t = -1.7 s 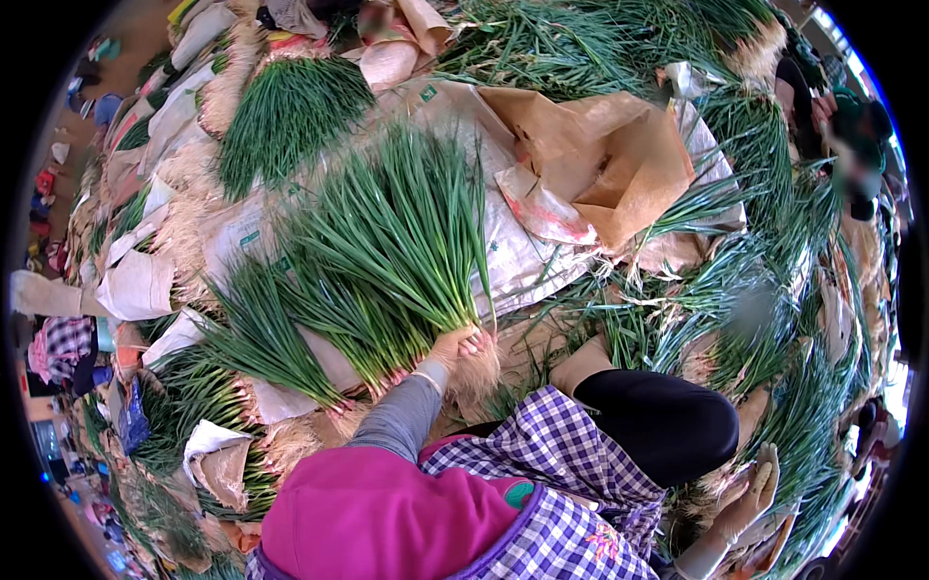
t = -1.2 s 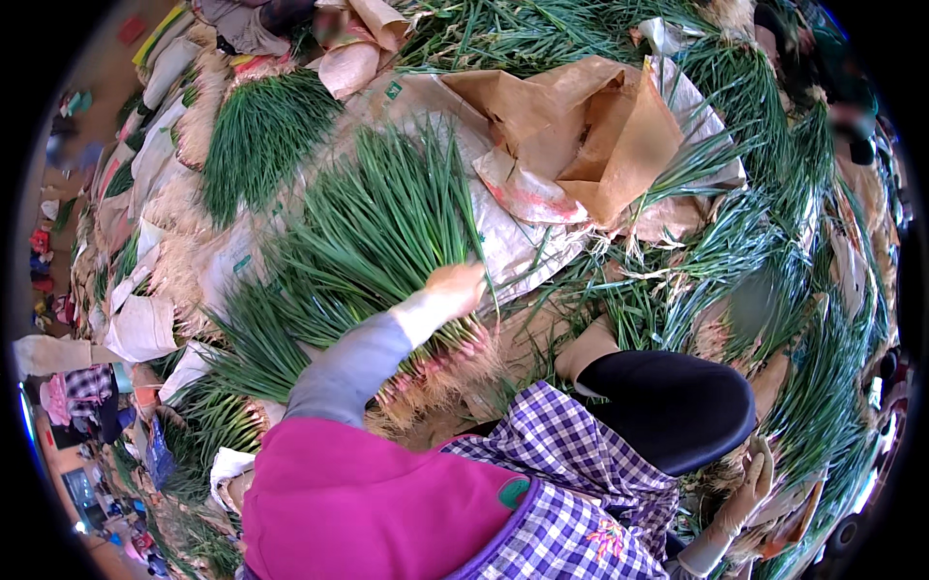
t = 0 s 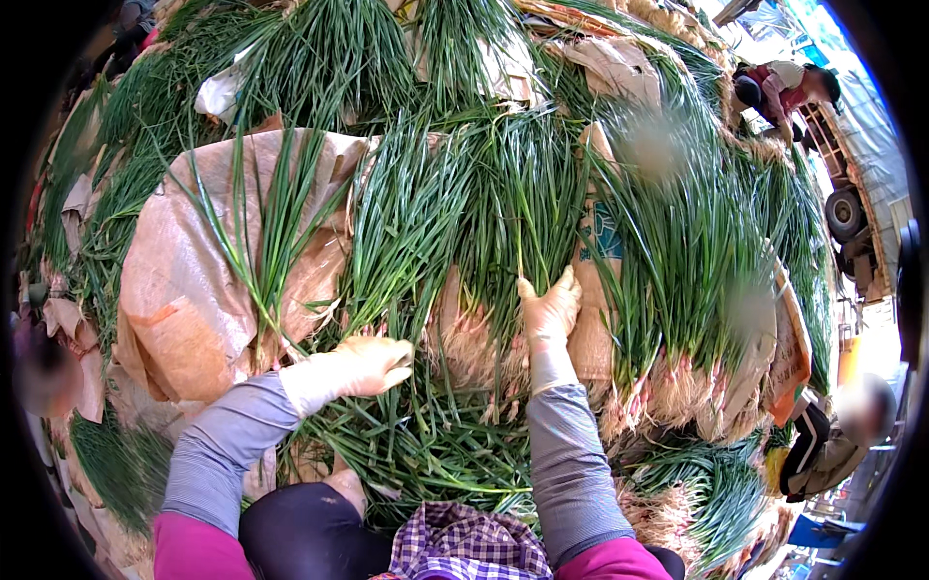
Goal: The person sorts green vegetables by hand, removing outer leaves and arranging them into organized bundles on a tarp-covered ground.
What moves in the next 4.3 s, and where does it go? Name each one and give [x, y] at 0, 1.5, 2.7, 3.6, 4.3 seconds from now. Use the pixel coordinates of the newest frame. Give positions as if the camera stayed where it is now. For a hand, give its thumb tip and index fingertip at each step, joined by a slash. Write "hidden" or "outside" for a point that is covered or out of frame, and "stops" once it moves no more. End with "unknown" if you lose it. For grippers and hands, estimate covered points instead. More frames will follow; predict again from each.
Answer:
small bunch of green onions: hidden [433, 301] [412, 291] [347, 274] [322, 282]
left hand: [406, 379]/[399, 367] [419, 376]/[423, 373] [391, 357]/[392, 368] [385, 358]/[405, 351] [353, 352]/[371, 352]
right hand: [524, 284]/[569, 271] [420, 365]/[432, 359] [495, 383]/[503, 382] [541, 312]/[554, 305] [470, 341]/[464, 339]

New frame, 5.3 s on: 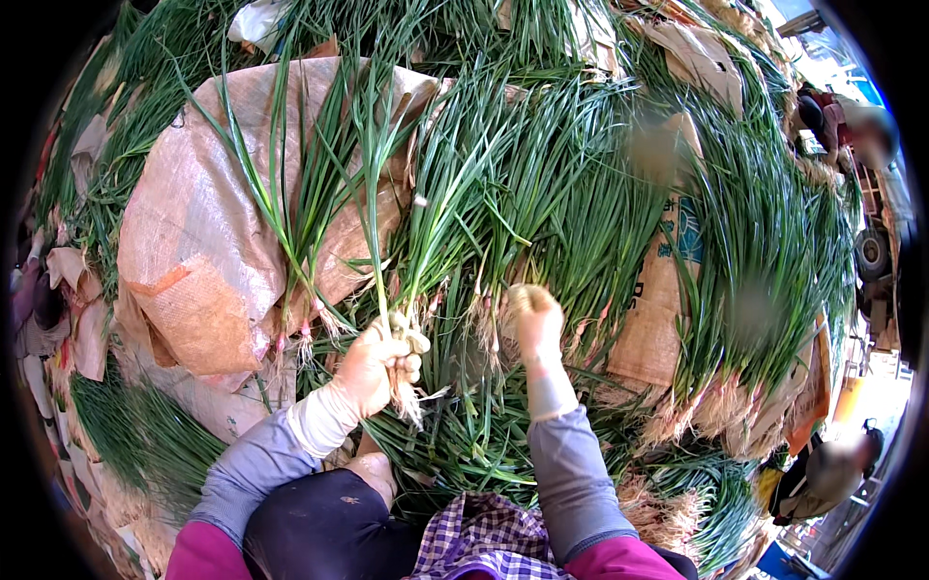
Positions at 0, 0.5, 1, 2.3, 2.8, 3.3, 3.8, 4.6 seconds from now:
small bunch of green onions: [377, 246] [375, 250] [378, 256] [408, 264] [411, 266] [395, 270] [403, 263] [405, 269]
left hand: [402, 344]/[403, 322] [410, 341]/[406, 325] [410, 333]/[400, 326] [419, 343]/[428, 314] [445, 353]/[442, 348] [429, 367]/[424, 356] [425, 349]/[432, 327] [426, 355]/[437, 324]
right hand: [508, 291]/[504, 291] [510, 268]/[516, 265] [532, 285]/[539, 274] [537, 273]/[546, 281] [439, 322]/[441, 314] [469, 333]/[474, 340] [519, 269]/[546, 259] [552, 324]/[547, 322]

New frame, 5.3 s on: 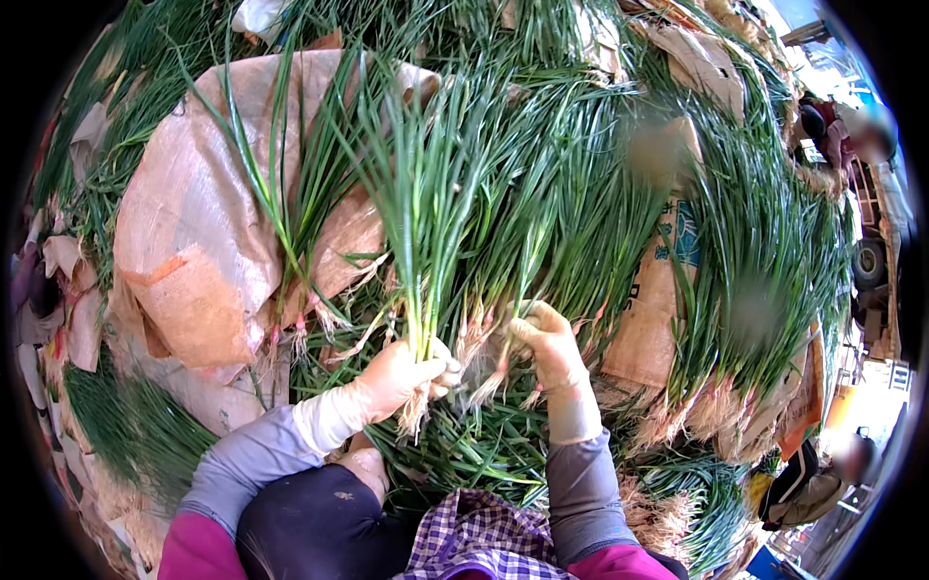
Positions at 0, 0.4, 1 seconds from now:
left hand: [448, 367]/[449, 357] [453, 370]/[450, 364] [426, 365]/[424, 364]
right hand: [513, 319]/[513, 309] [492, 335]/[489, 334] [459, 315]/[458, 324]

